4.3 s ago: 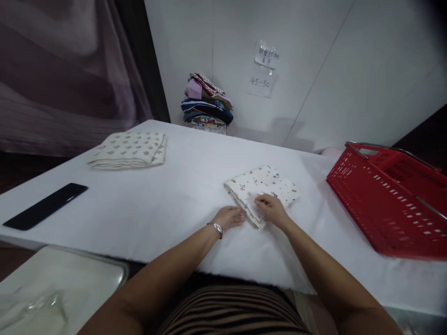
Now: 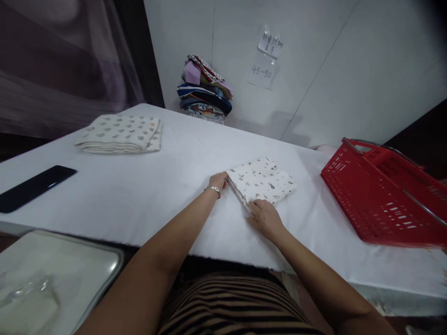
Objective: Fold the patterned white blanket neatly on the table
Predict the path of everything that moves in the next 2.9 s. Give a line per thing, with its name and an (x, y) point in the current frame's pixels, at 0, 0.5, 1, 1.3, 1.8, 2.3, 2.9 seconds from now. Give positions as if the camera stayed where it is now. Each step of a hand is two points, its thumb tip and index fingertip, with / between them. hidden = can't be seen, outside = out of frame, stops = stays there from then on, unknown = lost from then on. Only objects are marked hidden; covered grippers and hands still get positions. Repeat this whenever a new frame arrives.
right hand: (251, 215)/(248, 205) (261, 201)/(256, 197) (256, 208)/(251, 206) (254, 213)/(250, 209) (256, 215)/(249, 205) (255, 216)/(247, 205) (253, 214)/(248, 206)

